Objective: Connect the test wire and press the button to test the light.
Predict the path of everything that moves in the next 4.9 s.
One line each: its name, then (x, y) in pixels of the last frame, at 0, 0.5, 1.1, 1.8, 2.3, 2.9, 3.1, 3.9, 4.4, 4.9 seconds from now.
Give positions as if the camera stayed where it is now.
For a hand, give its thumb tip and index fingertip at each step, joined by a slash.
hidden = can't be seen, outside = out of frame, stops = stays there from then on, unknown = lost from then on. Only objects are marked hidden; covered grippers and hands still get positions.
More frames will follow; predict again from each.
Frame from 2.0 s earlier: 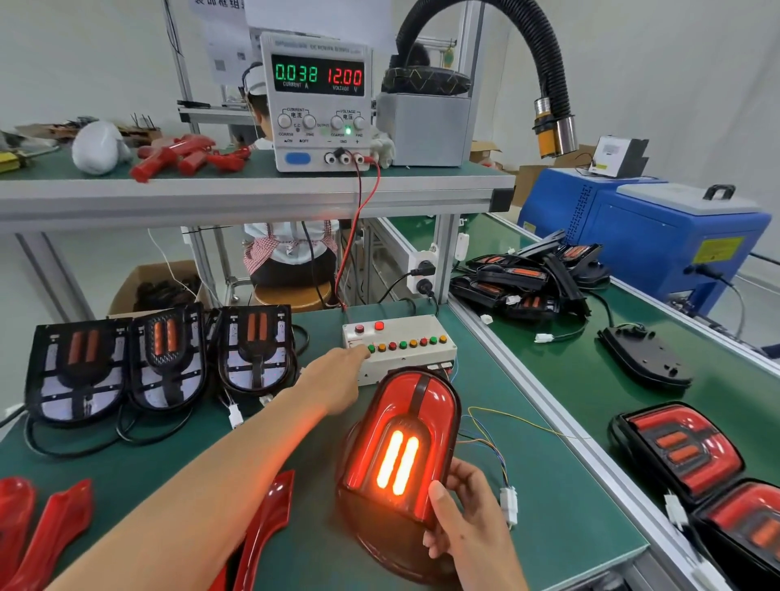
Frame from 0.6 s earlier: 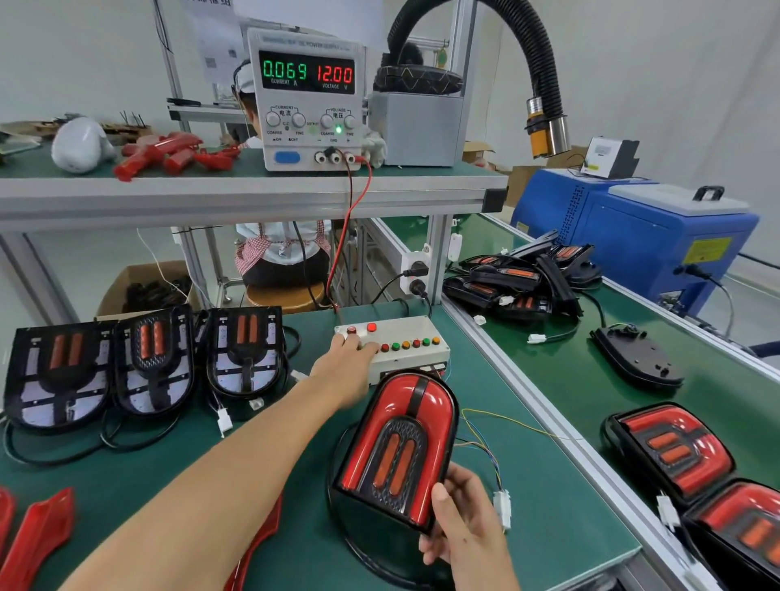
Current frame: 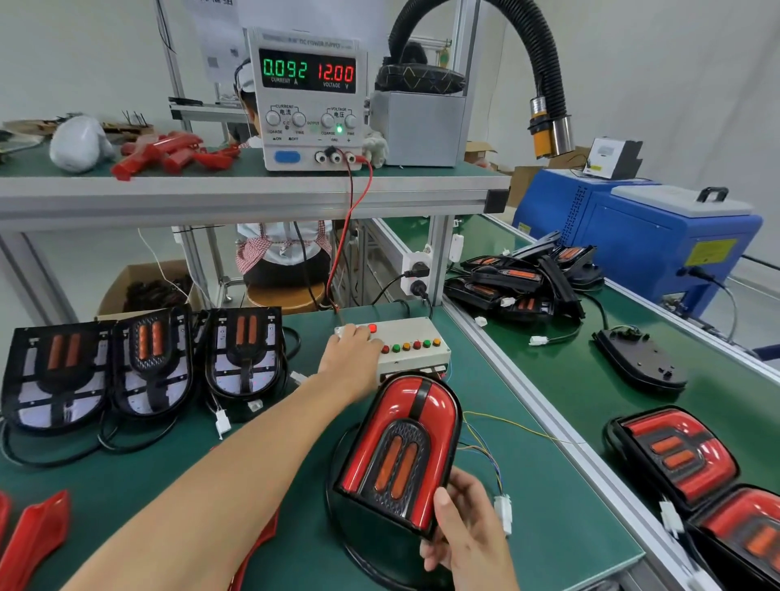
assembled red and black tail light: (400, 453) (406, 447) (407, 448) (386, 468) (378, 505) stops
test wires with white connector: (502, 507) (502, 507) (502, 507) (502, 507) (502, 507) (508, 502) (506, 483) (499, 482) (502, 482) (504, 488)
left hand: (371, 366)/(379, 338) (410, 359)/(429, 345) (414, 357)/(425, 346) (371, 341)/(411, 318) (425, 411)/(431, 406) (492, 477)/(470, 498) (490, 469)/(499, 497) (487, 464)/(512, 485) (494, 467)/(514, 486) (493, 469)/(516, 489)
right hand: (430, 493)/(428, 474) (438, 491)/(434, 473) (438, 492)/(434, 473) (424, 497)/(417, 481) (422, 484)/(405, 514) (499, 499)/(516, 518) (500, 480)/(504, 499) (494, 474)/(497, 502) (495, 475)/(497, 498) (496, 481)/(497, 507)

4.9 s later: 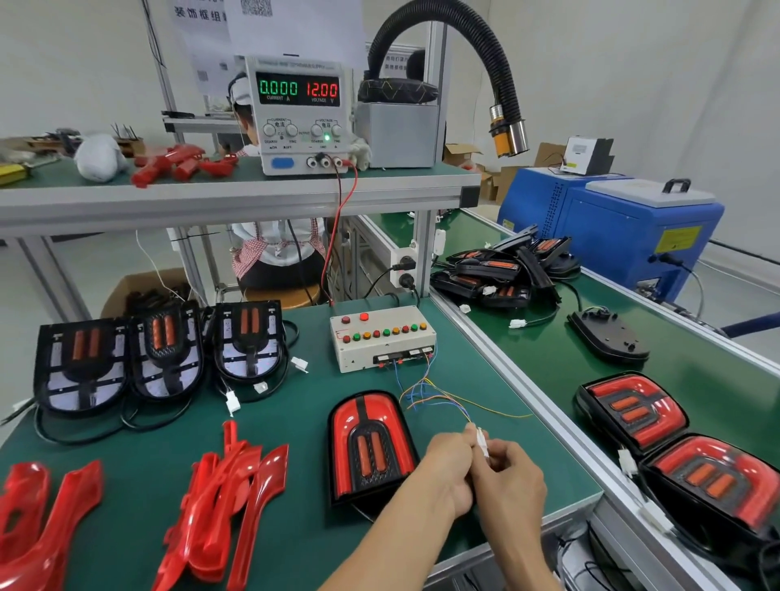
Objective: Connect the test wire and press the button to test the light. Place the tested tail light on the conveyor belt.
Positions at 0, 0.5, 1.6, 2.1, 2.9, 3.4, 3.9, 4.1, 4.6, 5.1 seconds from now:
assembled red and black tail light: (369, 446) (369, 446) (362, 445) (349, 428) (376, 439) (414, 457) (464, 439) (500, 406) (661, 382) (680, 389)
left hand: (472, 426)/(490, 440) (465, 414)/(474, 433) (339, 459)/(324, 457) (319, 444)/(317, 429) (337, 450)/(343, 416) (386, 446)/(382, 417) (420, 433)/(420, 403) (457, 405)/(451, 378) (609, 368)/(590, 345) (630, 371)/(625, 340)
right hand: (472, 432)/(474, 455) (467, 451)/(473, 459) (413, 443)/(386, 438) (404, 418)/(390, 401) (417, 399)/(406, 379) (472, 374)/(402, 408) (538, 365)/(450, 390) (540, 386)/(493, 400) (694, 384)/(667, 395) (720, 401)/(699, 411)

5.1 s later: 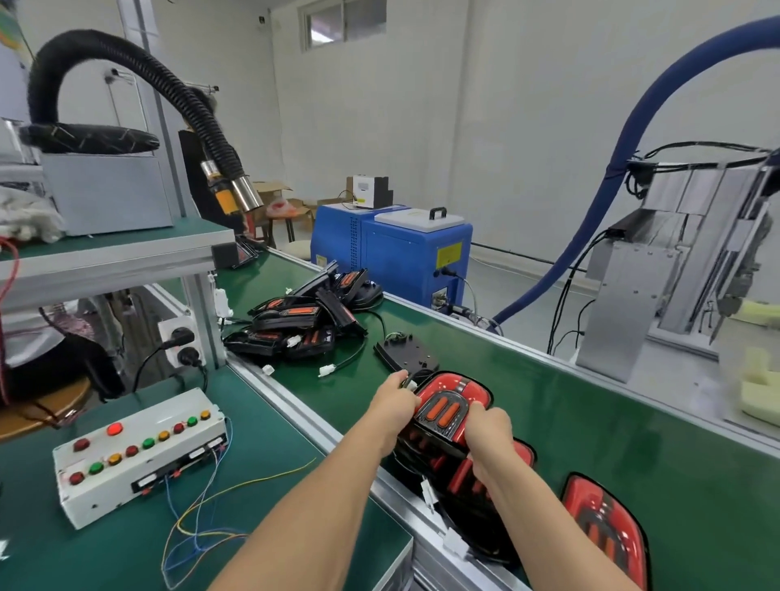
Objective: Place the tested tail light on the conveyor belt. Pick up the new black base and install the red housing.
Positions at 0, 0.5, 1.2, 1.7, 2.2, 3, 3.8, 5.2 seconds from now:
assembled red and black tail light: (446, 411) (431, 416) (430, 430) (424, 452) hidden hidden hidden hidden
black tail light base with cable: outside outside outside outside outside outside outside (31, 424)
left hand: (413, 402)/(407, 370) (401, 398)/(394, 379) (376, 402)/(366, 394) (326, 417)/(345, 424) (123, 525)/(148, 523) outside outside outside
right hand: (479, 406)/(468, 420) (470, 405)/(471, 439) (459, 418)/(465, 468) (460, 418)/(482, 436) (143, 562)/(124, 563) outside outside (33, 483)/outside

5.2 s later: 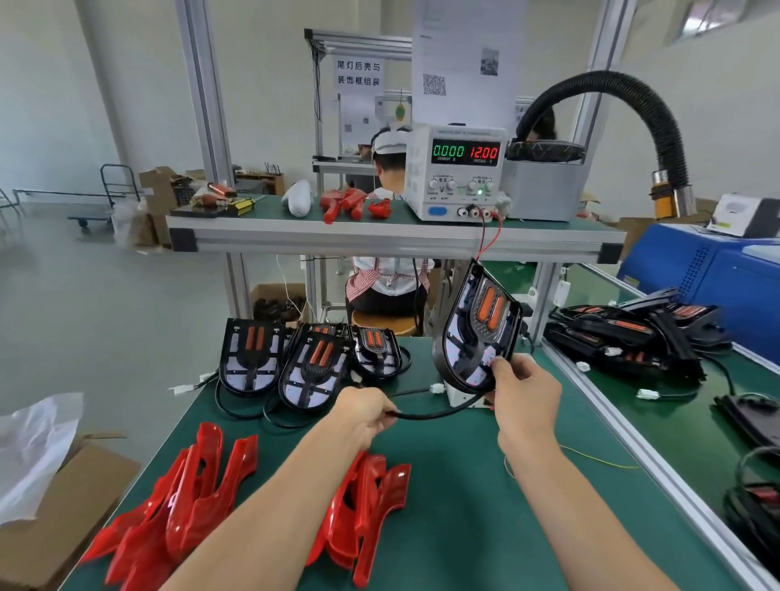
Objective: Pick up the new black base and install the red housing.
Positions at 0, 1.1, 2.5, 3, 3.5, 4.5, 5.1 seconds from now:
black tail light base with cable: (480, 329) (512, 408) (512, 418) (475, 452) (506, 504) (491, 514) (491, 514)
left hand: (391, 414)/(391, 404) (413, 451)/(420, 447) (418, 433)/(412, 452) (440, 417)/(455, 425) (490, 433)/(475, 464) (423, 407)/(425, 432) (344, 465)/(341, 479)
right hand: (498, 363)/(487, 365) (530, 452)/(519, 446) (533, 457)/(523, 452) (494, 488)/(493, 475) (491, 552)/(525, 550) (499, 561)/outside (333, 501)/(372, 534)

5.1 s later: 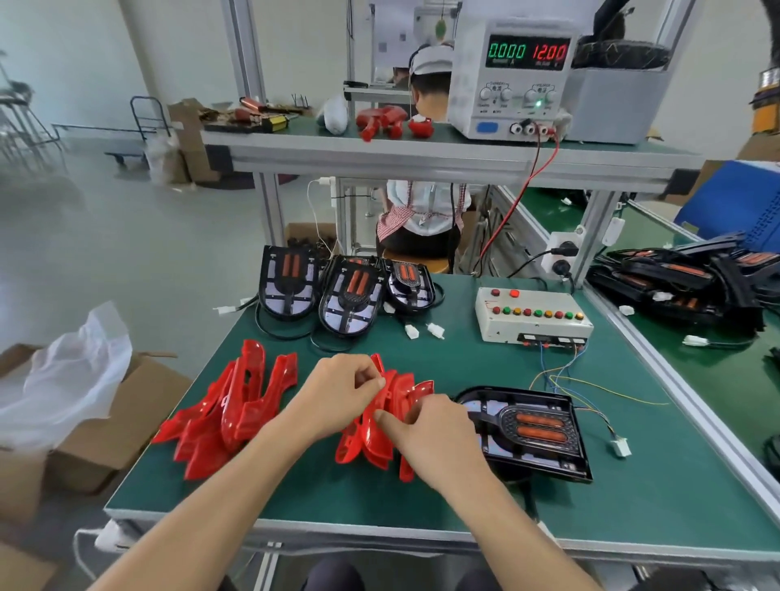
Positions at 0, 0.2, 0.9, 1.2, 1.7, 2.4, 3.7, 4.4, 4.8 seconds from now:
black tail light base with cable: (526, 433) (526, 433) (526, 433) (525, 430) (523, 428) (519, 401) (501, 374) (509, 377) (512, 379)
red housing piece: (400, 402) (398, 404) (520, 421) (530, 447) (531, 449) (523, 419) (502, 390) (508, 390) (510, 394)
left hand: (380, 382)/(377, 393) (379, 397)/(380, 403) (443, 369)/(437, 363) (464, 411)/(446, 432) (477, 401)/(458, 423) (501, 391)/(470, 371) (496, 397)/(459, 371) (495, 385)/(469, 372) (485, 388)/(473, 370)
right hand: (371, 410)/(407, 440) (387, 429)/(405, 449) (570, 434)/(563, 430) (564, 454)/(553, 441) (570, 482)/(562, 464) (555, 461)/(551, 442) (558, 402)/(531, 392) (565, 407)/(539, 401) (567, 415)/(542, 403)

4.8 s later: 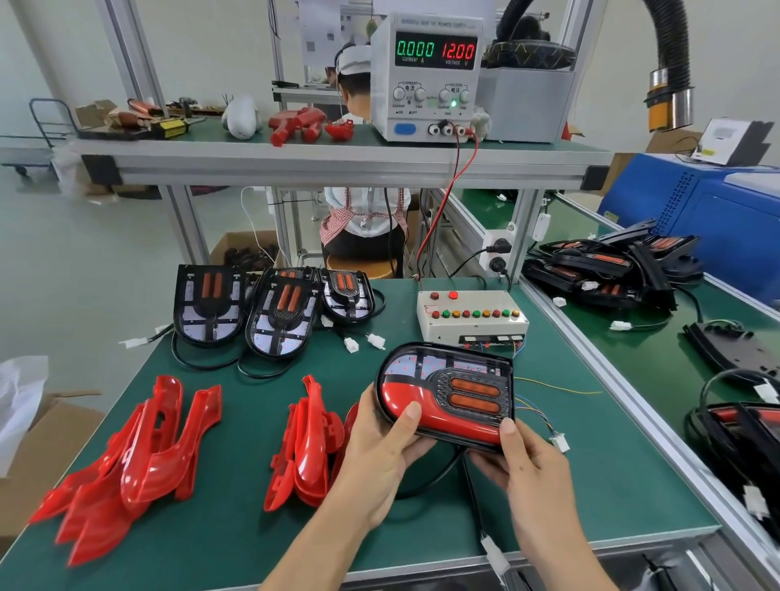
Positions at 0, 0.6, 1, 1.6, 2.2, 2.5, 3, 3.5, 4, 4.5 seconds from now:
black tail light base with cable: (445, 395) (442, 396) (451, 399) (449, 403) (463, 406) (465, 402) (468, 414) (477, 429) (473, 434) (470, 434)
red housing piece: (436, 418) (434, 420) (440, 424) (436, 427) (452, 433) (450, 427) (448, 438) (456, 444) (455, 456) (452, 451)
red housing piece: (177, 451) (177, 451) (177, 451) (177, 451) (177, 451) (177, 451) (177, 451) (177, 451) (177, 451) (214, 402)
left hand: (419, 407)/(409, 386) (395, 385)/(407, 380) (404, 388)/(413, 379) (391, 379)/(405, 377) (420, 392)/(423, 380) (401, 386)/(413, 376) (411, 381)/(419, 382) (420, 385)/(423, 382) (427, 400)/(428, 404) unknown
right hand: (504, 422)/(480, 413) (497, 426)/(479, 412) (504, 433)/(488, 413) (497, 440)/(485, 418) (514, 443)/(499, 429) (515, 441)/(504, 423) (500, 459)/(503, 441) (490, 471)/(499, 472) (474, 466)/(498, 476) unknown

